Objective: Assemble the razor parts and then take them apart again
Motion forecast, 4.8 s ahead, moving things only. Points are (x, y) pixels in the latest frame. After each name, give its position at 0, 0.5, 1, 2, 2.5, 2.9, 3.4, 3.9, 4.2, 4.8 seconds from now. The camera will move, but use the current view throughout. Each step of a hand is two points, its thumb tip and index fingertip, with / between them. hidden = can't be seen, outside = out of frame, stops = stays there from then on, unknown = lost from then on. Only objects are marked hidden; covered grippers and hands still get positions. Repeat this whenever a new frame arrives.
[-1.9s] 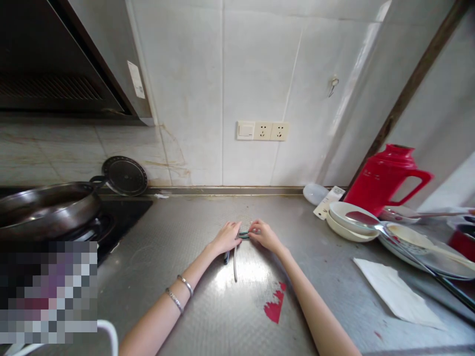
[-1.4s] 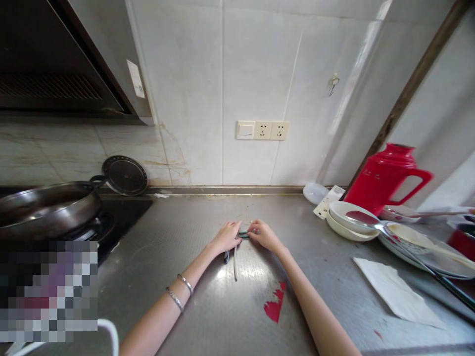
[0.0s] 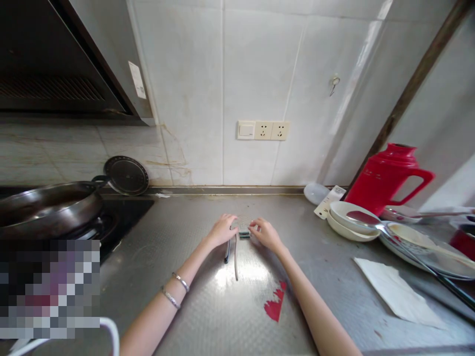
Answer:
black and silver razor handle: (227, 251) (226, 248) (228, 243) (289, 247) (296, 257) stops
white toothbrush: (236, 258) (236, 258) (236, 258) (237, 244) (250, 234) (270, 239) (303, 247) (299, 246) (299, 246) (304, 254)
razor cartridge pack: (244, 234) (244, 234) (244, 234) (244, 234) (244, 234) (244, 234) (244, 233) (245, 232) (244, 233) (272, 246)
dark razor blade head: hidden (228, 230) (227, 226) (278, 227) stops
left hand: (237, 228)/(238, 220) (214, 225)/(215, 226) (212, 240)/(214, 246) (236, 259)/(233, 261) (249, 250)/(246, 252) (269, 257)/(262, 254) (244, 240)/(243, 224) (243, 240)/(246, 225) (243, 239)/(245, 224) (274, 256)/(279, 235)
right hand: (250, 228)/(250, 228) (230, 243)/(229, 240) (232, 240)/(232, 239) (283, 240)/(288, 247) (264, 235)/(267, 246) (271, 237)/(272, 249) (302, 242)/(306, 253) (296, 241)/(300, 250) (295, 236)/(300, 243) (278, 256)/(270, 238)

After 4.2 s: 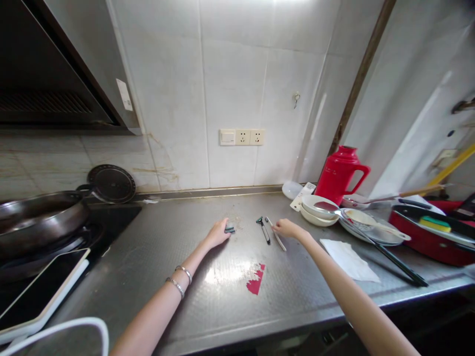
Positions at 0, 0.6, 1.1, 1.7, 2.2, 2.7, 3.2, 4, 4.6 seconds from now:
black and silver razor handle: (265, 231) (265, 231) (265, 231) (265, 231) (265, 231) (265, 231) (265, 231) (261, 231) (254, 225)
razor cartridge pack: (229, 228) (252, 235) (272, 224) (281, 227) stops
left hand: (229, 234)/(231, 221) (253, 243)/(257, 225) (246, 240)/(246, 221) (227, 235)/(228, 223) (202, 231)/(203, 234) stops
right hand: (272, 227)/(278, 233) (257, 243)/(251, 229) (277, 232)/(272, 221) (284, 228)/(280, 218) (249, 223)/(255, 231) (237, 233)/(239, 239) (237, 233)/(239, 239) (266, 230)/(267, 229) (260, 228)/(260, 228)

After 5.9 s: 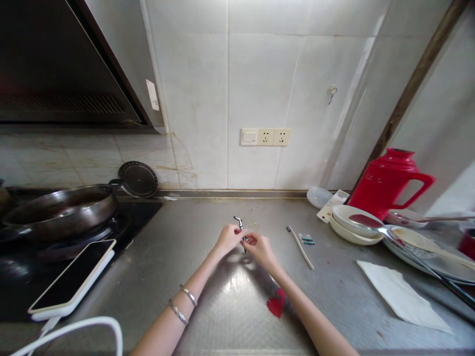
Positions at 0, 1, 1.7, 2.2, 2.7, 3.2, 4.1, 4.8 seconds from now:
black and silver razor handle: (242, 235) (227, 236) (229, 235) (229, 233) (231, 234) (231, 239) stops
white toothbrush: (301, 247) (297, 242) (298, 248) (253, 241) (245, 243) stops
razor cartridge pack: (307, 240) (307, 240) (307, 240) (307, 240) (307, 240) (307, 240) (307, 237) (254, 234)
dark razor blade head: (237, 219) (227, 224) stops
left hand: (246, 230)/(242, 239) (230, 234)/(226, 236) (229, 239)/(226, 239) (231, 236)/(228, 238) (233, 237)/(229, 238) (232, 230)/(227, 236) (221, 223)/(219, 231) (217, 228)/(217, 235)
right hand: (243, 241)/(243, 241) (291, 235)/(290, 231) (298, 242)/(297, 242) (254, 237)/(253, 233) (245, 238)/(245, 238) (271, 233)/(266, 223) (309, 243)/(302, 228) (255, 241)/(250, 225)

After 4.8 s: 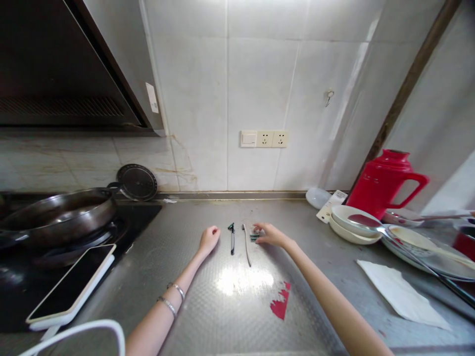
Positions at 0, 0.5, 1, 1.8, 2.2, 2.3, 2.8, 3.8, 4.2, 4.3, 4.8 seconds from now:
black and silver razor handle: (232, 240) (232, 240) (232, 240) (228, 237) (220, 232) (220, 233) (222, 235) (230, 230) (227, 229) (226, 228) (223, 227)
dark razor blade head: (231, 226) (231, 226) (231, 226) (228, 220) (223, 219) (225, 221) (227, 223) (233, 218) (236, 216) (235, 217) hidden
left hand: (219, 230)/(219, 237) (218, 231)/(218, 237) (219, 230)/(219, 237) (232, 225)/(230, 229) (222, 219)/(226, 226) (223, 220)/(225, 228) (226, 221)/(226, 230) (233, 222)/(233, 234) (230, 219)/(230, 231) (228, 218)/(231, 230) (224, 219)/(230, 227)
right hand: (257, 242)/(252, 227) (266, 229)/(271, 236) (269, 234)/(273, 242) (270, 234)/(273, 241) (270, 234)/(273, 241) (270, 234)/(273, 241) (270, 234)/(273, 241) (236, 217)/(233, 220) (239, 216)/(236, 219) (237, 217)/(235, 219) (231, 222)/(229, 218)

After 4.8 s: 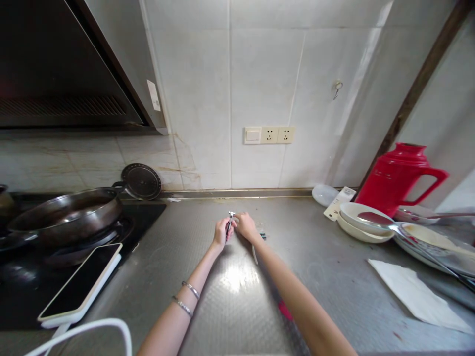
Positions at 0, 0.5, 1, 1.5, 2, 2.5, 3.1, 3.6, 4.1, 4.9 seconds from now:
black and silver razor handle: (229, 225) (233, 229) (238, 230) (240, 228) stops
white toothbrush: (255, 253) (254, 244) (257, 228) (260, 215) (254, 221) (263, 218) (257, 222) (264, 219) (259, 222) (263, 221)
left hand: (229, 218)/(235, 226) (237, 220)/(237, 221) (244, 227)/(240, 224) (246, 228)/(245, 226) stops
right hand: (236, 221)/(233, 216) (252, 238)/(255, 239) (259, 232)/(260, 237) (270, 220)/(264, 214) (269, 222)/(262, 218) (270, 221)/(264, 217) (267, 223)/(261, 219) stops

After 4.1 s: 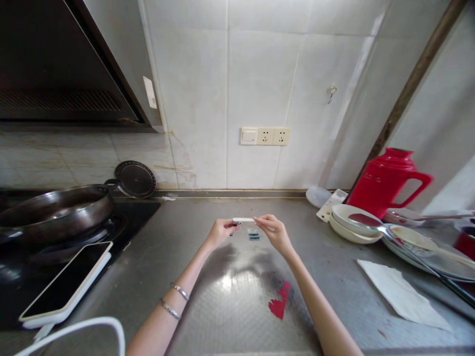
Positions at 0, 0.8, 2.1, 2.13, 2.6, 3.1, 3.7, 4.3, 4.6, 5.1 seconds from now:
black and silver razor handle: (235, 226) (233, 226) (234, 219) (234, 220) (230, 219) (233, 217) stops
white toothbrush: (248, 220) (253, 219) (247, 233) (247, 233) (243, 223) (244, 225) (248, 226) (246, 230) stops
left hand: (240, 228)/(241, 225) (240, 228)/(241, 224) (239, 221)/(239, 225) (240, 221)/(240, 226) (234, 220)/(237, 226) (236, 221)/(236, 221) stops
right hand: (261, 223)/(255, 218) (262, 224)/(257, 219) (247, 248)/(247, 234) (247, 248)/(247, 234) (245, 239)/(245, 227) (242, 235)/(244, 224) (246, 236)/(245, 227) stops

